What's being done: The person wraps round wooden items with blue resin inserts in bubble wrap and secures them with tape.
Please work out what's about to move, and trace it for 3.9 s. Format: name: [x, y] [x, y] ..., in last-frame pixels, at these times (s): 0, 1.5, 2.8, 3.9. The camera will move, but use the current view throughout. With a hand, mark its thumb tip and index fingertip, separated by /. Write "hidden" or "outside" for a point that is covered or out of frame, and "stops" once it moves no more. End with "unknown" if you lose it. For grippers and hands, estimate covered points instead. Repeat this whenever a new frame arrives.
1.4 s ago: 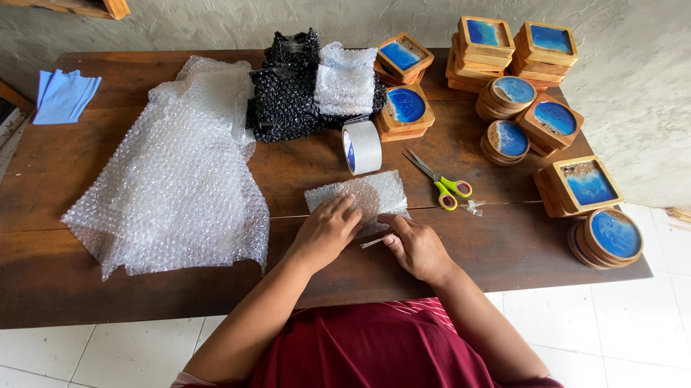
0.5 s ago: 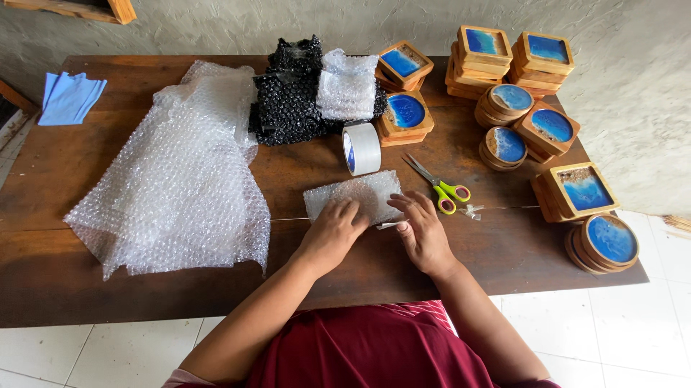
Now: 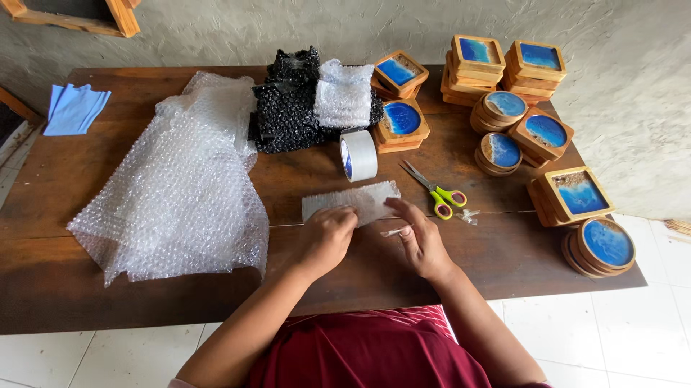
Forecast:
round coaster in clear bubble wrap: [351, 206] [355, 233] [360, 243] [361, 234]
small strip of clear tape: [393, 232] [387, 215] [373, 238] hidden
left hand: [354, 224]/[356, 226] [362, 242]/[354, 231] [354, 240]/[345, 224] [355, 233]/[348, 239]
right hand: [400, 227]/[386, 203] [385, 208]/[363, 185] [391, 235]/[368, 196] [385, 233]/[379, 213]

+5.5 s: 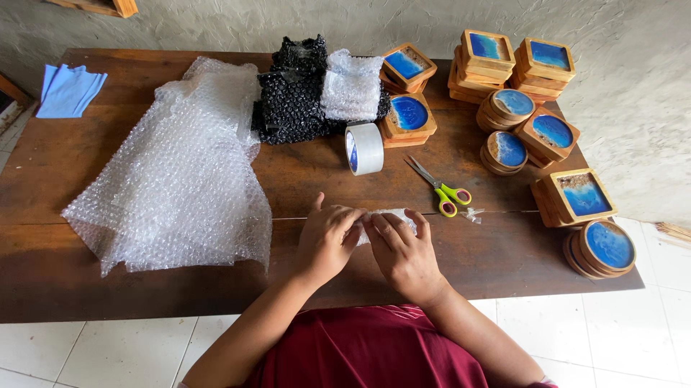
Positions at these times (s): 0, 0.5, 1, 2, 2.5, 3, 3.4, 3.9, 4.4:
left hand: [361, 230]/[366, 213] [355, 229]/[357, 214] [363, 233]/[355, 213] [373, 243]/[374, 222] [362, 232]/[369, 206] [369, 245]/[361, 222] [380, 245]/[369, 210] [383, 249]/[366, 204] [380, 221]/[355, 203]
right hand: [374, 234]/[366, 225] [367, 237]/[361, 232] [372, 242]/[364, 229] [379, 212]/[382, 191] [390, 188]/[394, 190] [378, 194]/[380, 189] [370, 202]/[375, 196] [377, 199]/[380, 196] [376, 208]/[377, 206]

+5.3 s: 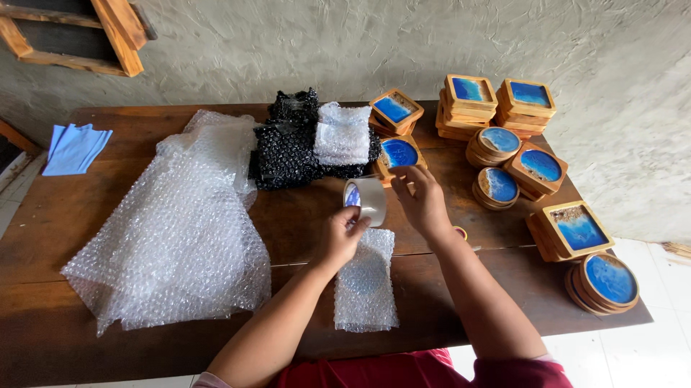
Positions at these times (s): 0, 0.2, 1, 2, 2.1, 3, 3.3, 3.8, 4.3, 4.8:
roll of clear tape: [365, 202] [374, 204] [386, 211] [355, 237] [354, 235] [353, 241] stops
green-handled scissors: [458, 232] [458, 232] [458, 232] [458, 232] [458, 232] [458, 232] [458, 232] [435, 231] [414, 244] [396, 228]
left hand: [373, 219]/[367, 223] [379, 225]/[373, 226] [381, 235]/[379, 233] [365, 228]/[357, 211] [365, 232]/[352, 212] [358, 238]/[360, 221] [353, 236]/[360, 215] [354, 237]/[362, 210] stops
right hand: [393, 183]/[391, 176] [395, 178]/[386, 172] [411, 178]/[408, 186] [360, 194]/[362, 199] [359, 191]/[359, 200] [359, 204]/[355, 210] [408, 208]/[408, 201] [439, 243]/[448, 230] [432, 259]/[423, 234] [420, 235]/[400, 210]

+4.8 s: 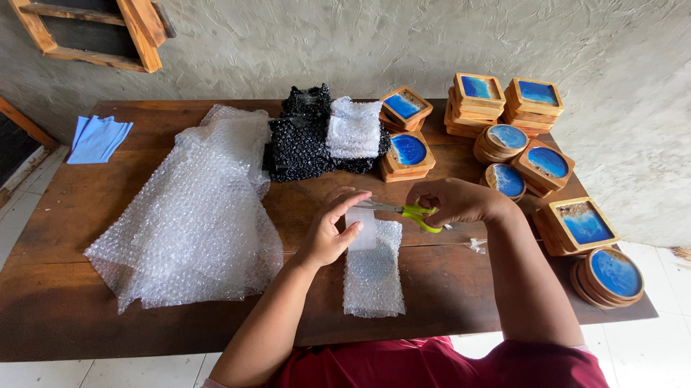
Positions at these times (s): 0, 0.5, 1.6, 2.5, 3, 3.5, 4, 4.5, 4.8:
roll of clear tape: [361, 226] [359, 226] [362, 227] [360, 224] [357, 222] [366, 191] [368, 187] stops
green-handled scissors: [405, 210] [404, 207] [408, 209] [414, 214] [405, 201] [422, 214] stops
small strip of clear tape: hidden hidden hidden [353, 178] [339, 172] [343, 175] [347, 178] [384, 203] [390, 209]
left hand: [360, 224]/[368, 194] [361, 224]/[368, 196] [363, 226]/[366, 187] [361, 228]/[350, 178] [357, 220]/[336, 171] [350, 208]/[322, 168] [358, 214]/[340, 176] [382, 236]/[379, 199] [387, 243]/[390, 210]
right hand: [427, 223]/[408, 199] [425, 218]/[408, 203] [429, 218]/[412, 202] [417, 226]/[422, 214] [402, 209]/[408, 219] [368, 209]/[375, 208] [376, 204]/[379, 195] [387, 206]/[383, 201] [388, 208]/[389, 206]

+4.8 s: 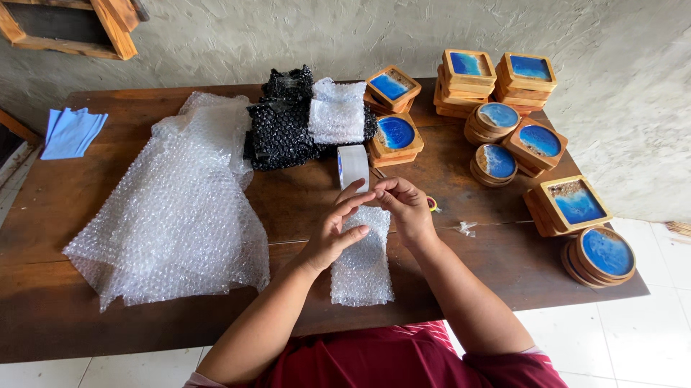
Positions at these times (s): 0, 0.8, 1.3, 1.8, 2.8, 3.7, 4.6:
small strip of clear tape: [375, 193] [360, 199] [353, 202] [352, 209] [363, 233] hidden hidden
left hand: [371, 228]/[374, 194] [363, 247]/[362, 230] [357, 242]/[359, 229] [357, 241]/[359, 233] [361, 240]/[354, 240] [355, 264]/[353, 240] [353, 264]/[352, 231]
right hand: [373, 192]/[374, 190] [366, 203]/[368, 201] [362, 199]/[367, 201] [363, 202]/[356, 201] [375, 226]/[365, 224] [363, 230]/[362, 226] [361, 244]/[360, 243]

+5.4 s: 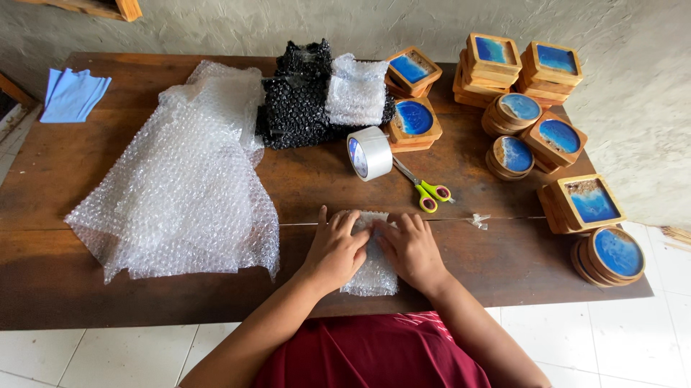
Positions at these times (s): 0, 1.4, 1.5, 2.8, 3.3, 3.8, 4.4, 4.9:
round coaster in clear bubble wrap: [370, 251] [367, 241] [369, 239] [370, 235] [371, 239] [373, 240] [372, 232] [372, 232]
green-handled scissors: [419, 184] [419, 184] [419, 184] [419, 184] [419, 184] [419, 184] [419, 184] [434, 180]
left hand: [361, 249]/[367, 235] [350, 225]/[328, 222] [350, 228]/[336, 221] [347, 214]/[357, 214] [345, 219]/[350, 223] [355, 229]/[347, 228] [372, 149]/[367, 146] [377, 145]/[376, 140]
right hand: [378, 236]/[378, 223] [376, 223]/[384, 217] [376, 223]/[385, 220] [384, 218]/[376, 210] [392, 221]/[384, 223] [391, 227]/[389, 226] [397, 185]/[397, 180] [430, 197]/[429, 186]

